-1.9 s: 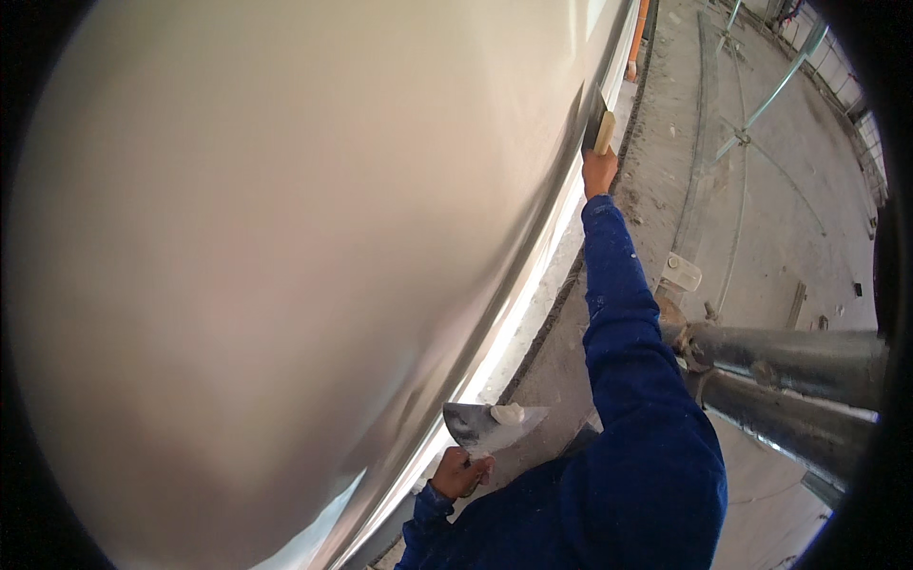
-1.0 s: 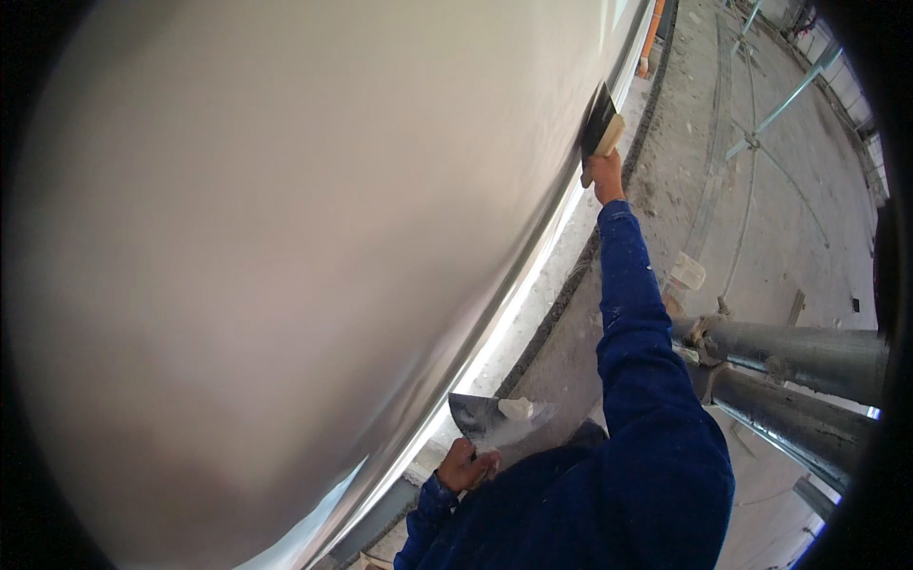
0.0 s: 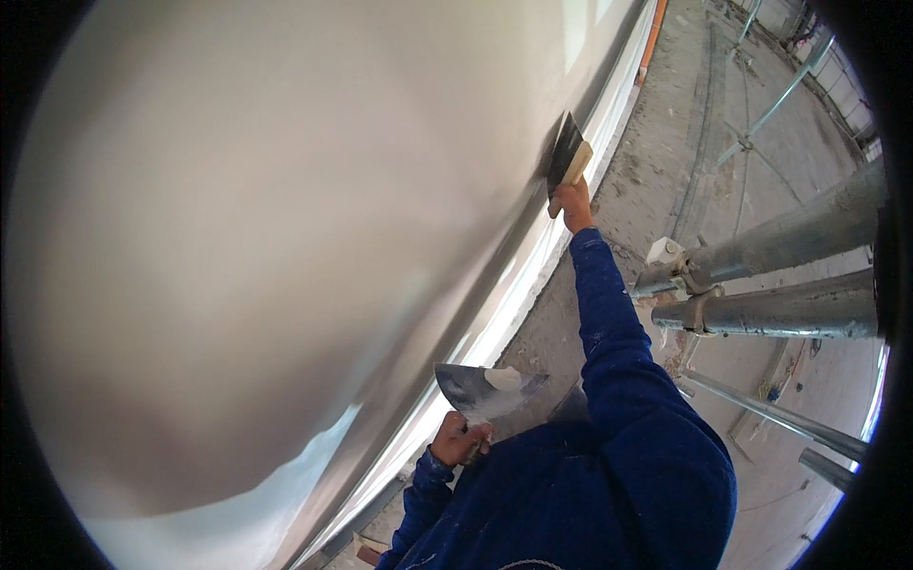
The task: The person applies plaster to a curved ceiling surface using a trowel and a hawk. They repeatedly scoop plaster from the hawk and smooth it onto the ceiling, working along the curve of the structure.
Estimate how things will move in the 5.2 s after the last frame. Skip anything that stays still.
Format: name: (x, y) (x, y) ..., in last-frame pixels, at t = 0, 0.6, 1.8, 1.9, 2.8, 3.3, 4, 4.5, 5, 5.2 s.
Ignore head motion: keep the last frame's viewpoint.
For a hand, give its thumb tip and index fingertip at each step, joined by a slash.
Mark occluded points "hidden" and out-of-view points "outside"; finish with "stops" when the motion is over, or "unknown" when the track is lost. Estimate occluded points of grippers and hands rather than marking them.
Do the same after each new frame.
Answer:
wide skimming blade with wooden grip: (568, 158) (542, 214) (608, 405) (603, 401) (608, 97) (600, 89) (588, 114) (574, 147) (616, 272) (662, 332)
putty knife with yellow-black handle: (484, 393) (473, 408) (495, 428) (491, 427) (479, 375) (483, 359) (481, 369) (479, 384) (489, 396) (493, 407)
left hand: (488, 425)/(487, 434) (481, 439)/(482, 446) (492, 467)/(497, 463) (488, 468)/(493, 462) (486, 411)/(485, 407) (489, 391)/(489, 396) (487, 405)/(488, 410) (490, 423)/(490, 419) (492, 440)/(494, 431) (491, 453)/(496, 452)
right hand: (559, 188)/(560, 167) (541, 246)/(546, 216) (594, 429)/(593, 411) (591, 424)/(589, 406) (596, 127)/(603, 119) (590, 119)/(594, 110) (579, 147)/(586, 128) (571, 180)/(587, 158) (594, 324)/(604, 304) (631, 385)/(647, 338)

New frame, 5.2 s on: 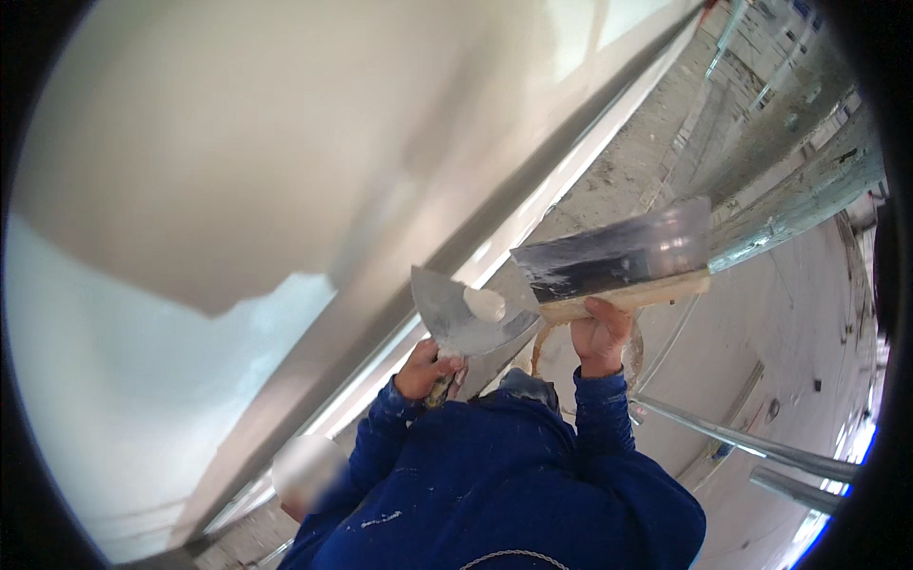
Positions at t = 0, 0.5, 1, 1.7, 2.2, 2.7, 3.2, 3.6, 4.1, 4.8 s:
wide skimming blade with wooden grip: (616, 264) (611, 329) (578, 277) (594, 125) (592, 106) (545, 145) (521, 221) (587, 379) (550, 470) (643, 422)
putty knife with yellow-black handle: (466, 316) (451, 347) (401, 343) (432, 311) (438, 299) (441, 300) (433, 326) (458, 396) (452, 461) (523, 414)
left hand: (458, 360)/(462, 365) (439, 400)/(457, 378) (401, 388)/(417, 368) (438, 340)/(438, 333) (445, 326)/(446, 318) (448, 327)/(450, 324) (440, 365)/(441, 349) (447, 436)/(448, 439) (443, 497)/(444, 490) (514, 430)/(513, 423)
right hand: (589, 307)/(604, 268) (572, 372)/(595, 321) (554, 318)/(566, 298) (577, 144)/(588, 139) (579, 129)/(586, 120) (539, 174)/(552, 150) (502, 248)/(509, 234) (555, 413)/(574, 386) (535, 497)/(548, 471) (638, 439)/(640, 431)

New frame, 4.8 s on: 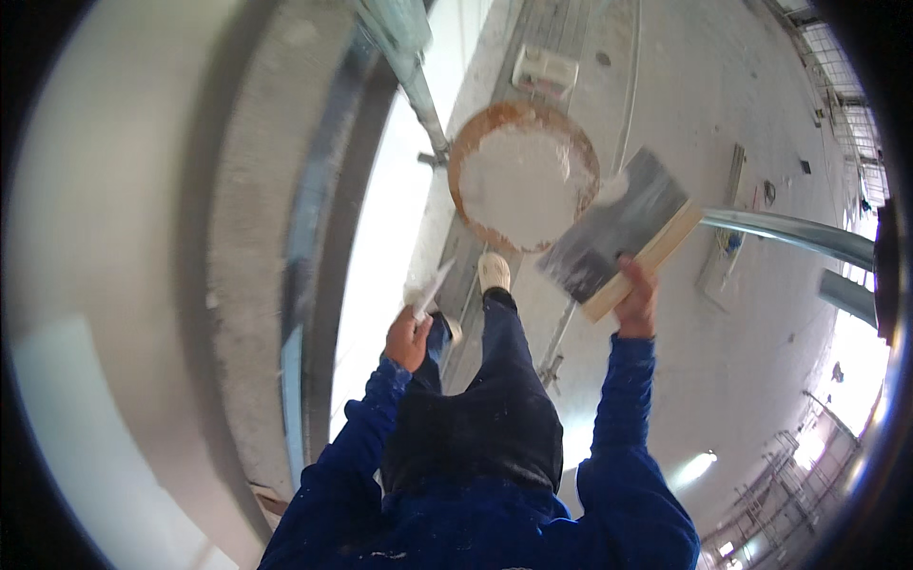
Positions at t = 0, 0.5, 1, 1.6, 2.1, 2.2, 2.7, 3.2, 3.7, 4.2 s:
wide skimming blade with wooden grip: (622, 235) (524, 155) (487, 158) (512, 195) (527, 205) (510, 213) (491, 203) (513, 169) (484, 215) (528, 177)
putty knife with yellow-black handle: (432, 289) (437, 200) (408, 185) (427, 184) (457, 196) (454, 198) (447, 203) (422, 192) (425, 191) (419, 196)
left hand: (430, 318)/(426, 308) (443, 222)/(443, 222) (419, 205)/(419, 202) (428, 202)/(433, 199) (448, 215)/(454, 220) (447, 216)/(452, 221) (438, 220)/(445, 225) (414, 210)/(426, 207) (416, 209)/(427, 206) (410, 214)/(420, 210)
right hand: (626, 268)/(625, 252) (529, 170)/(529, 157) (501, 174)/(493, 159) (523, 207)/(522, 194) (512, 215)/(519, 195) (499, 221)/(501, 204) (493, 207)/(484, 191) (527, 185)/(520, 169) (500, 226)/(491, 211) (546, 191)/(533, 174)

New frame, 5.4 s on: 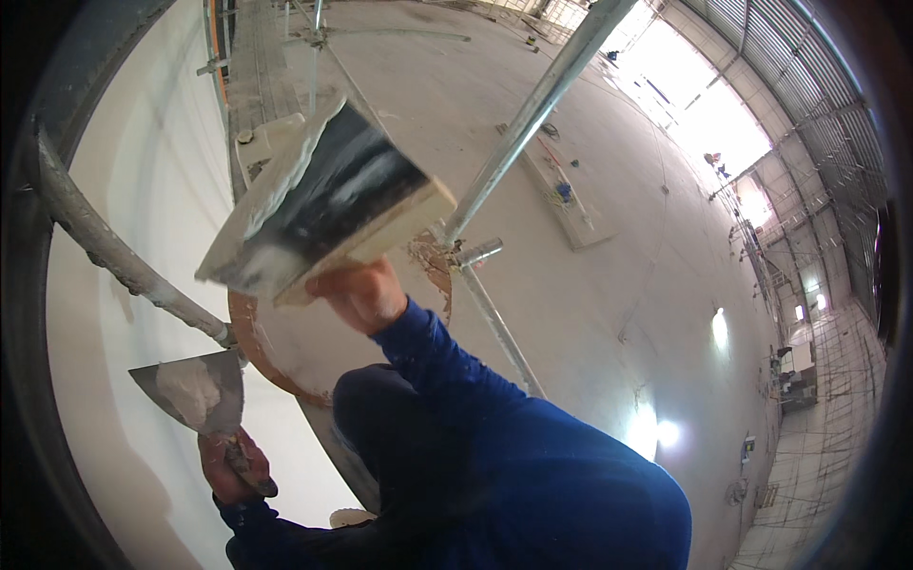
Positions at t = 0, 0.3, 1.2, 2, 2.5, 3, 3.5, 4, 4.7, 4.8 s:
wide skimming blade with wooden grip: (325, 207) (315, 241) (327, 302) (252, 317) (240, 411) (246, 421) (270, 423) (278, 428) hidden hidden
putty knife with yellow-black handle: (197, 393) (208, 398) (229, 377) (147, 419) (151, 409) (153, 405) (196, 388) (222, 397) hidden hidden
left hand: (212, 442)/(215, 420) (220, 440)/(229, 423) (237, 427)/(263, 423) (166, 464)/(174, 445) (179, 463)/(178, 435) (222, 467)/(198, 431) (265, 438)/(226, 394) (225, 429)/(196, 386) unknown
right hand: (319, 294)/(303, 245) (301, 330)/(284, 276) (301, 358)/(277, 323) (256, 323)/(253, 312) (242, 399)/(236, 393) (270, 400)/(260, 403) (291, 401)/(274, 385) (315, 426)/(287, 402) unknown

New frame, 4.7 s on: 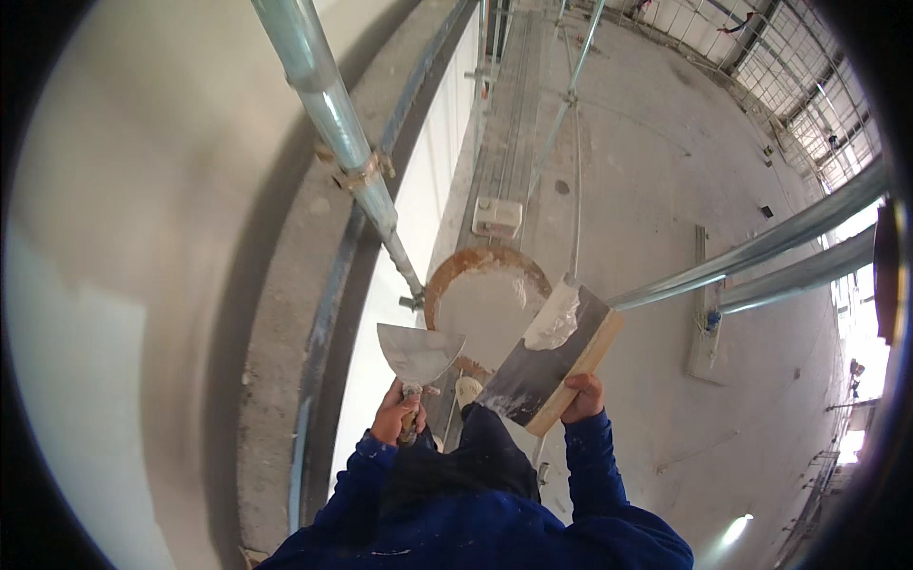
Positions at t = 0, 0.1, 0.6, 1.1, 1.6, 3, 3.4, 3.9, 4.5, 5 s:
wide skimming blade with wooden grip: (551, 356) (568, 346) (490, 442) (314, 508) outside (309, 110) (324, 47) (319, 41) (262, 92) (158, 266)
putty knife with yellow-black handle: (418, 356) (410, 345) (344, 524) (185, 552) (193, 523) (211, 423) (223, 448) (244, 455) (222, 463) (235, 558)
left hand: (417, 389)/(419, 372) (406, 390)/(414, 371) outside/(363, 539) outside/(224, 569) (222, 543)/(188, 532) (246, 436)/(241, 433) (255, 452)/(253, 454) (279, 464)/(275, 462) (247, 479)/(254, 479) (262, 569)/(263, 565)
right hand: (572, 379)/(562, 355) (579, 379)/(572, 350) (440, 486)/(428, 425) (332, 532)/(316, 492) outside/(243, 558) (305, 128)/(314, 121) (324, 70)/(332, 62) (321, 59)/(323, 53) (266, 120)/(268, 102) (177, 295)/(157, 261)

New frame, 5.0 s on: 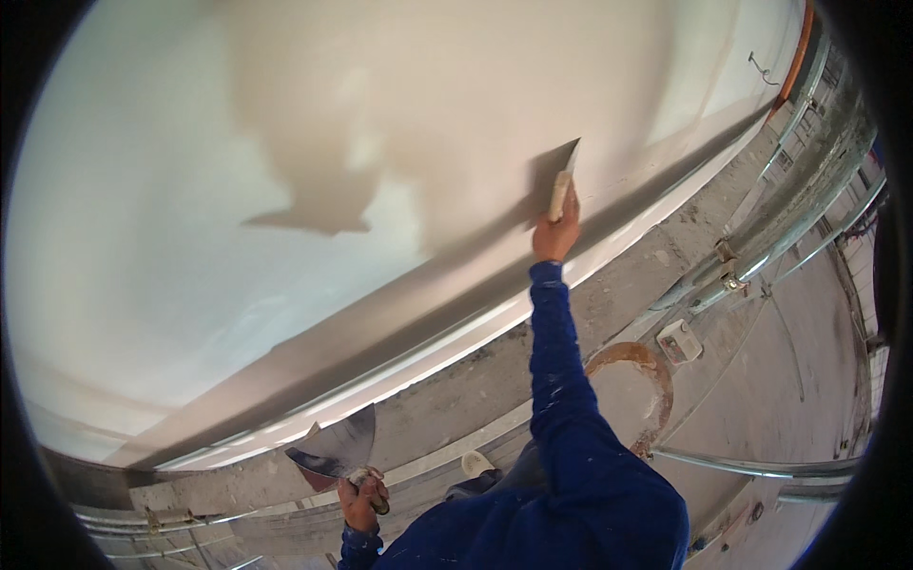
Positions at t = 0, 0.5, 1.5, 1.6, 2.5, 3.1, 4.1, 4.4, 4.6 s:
wide skimming blade with wooden grip: (565, 181) (455, 317) (511, 426) (554, 358) (703, 130) (680, 143) (447, 266) (426, 351) (446, 391)
putty knife with yellow-black handle: (338, 446) (342, 442) (397, 427) (396, 411) (522, 350) (503, 365) (328, 480) (341, 475) (359, 469)
left hand: (369, 478)/(367, 473) (360, 481)/(367, 474) (378, 480)/(406, 459) (386, 462)/(409, 441) (550, 383)/(549, 389) (526, 398)/(518, 394) (351, 520)/(354, 497) (354, 513)/(364, 505) (365, 508)/(381, 513)
right hand: (552, 215)/(574, 180) (453, 350)/(457, 329) (519, 439)/(494, 412) (566, 388)/(558, 356) (696, 146)/(702, 138) (671, 164)/(675, 152) (442, 299)/(463, 267) (435, 390)/(436, 363) (466, 439)/(452, 389)

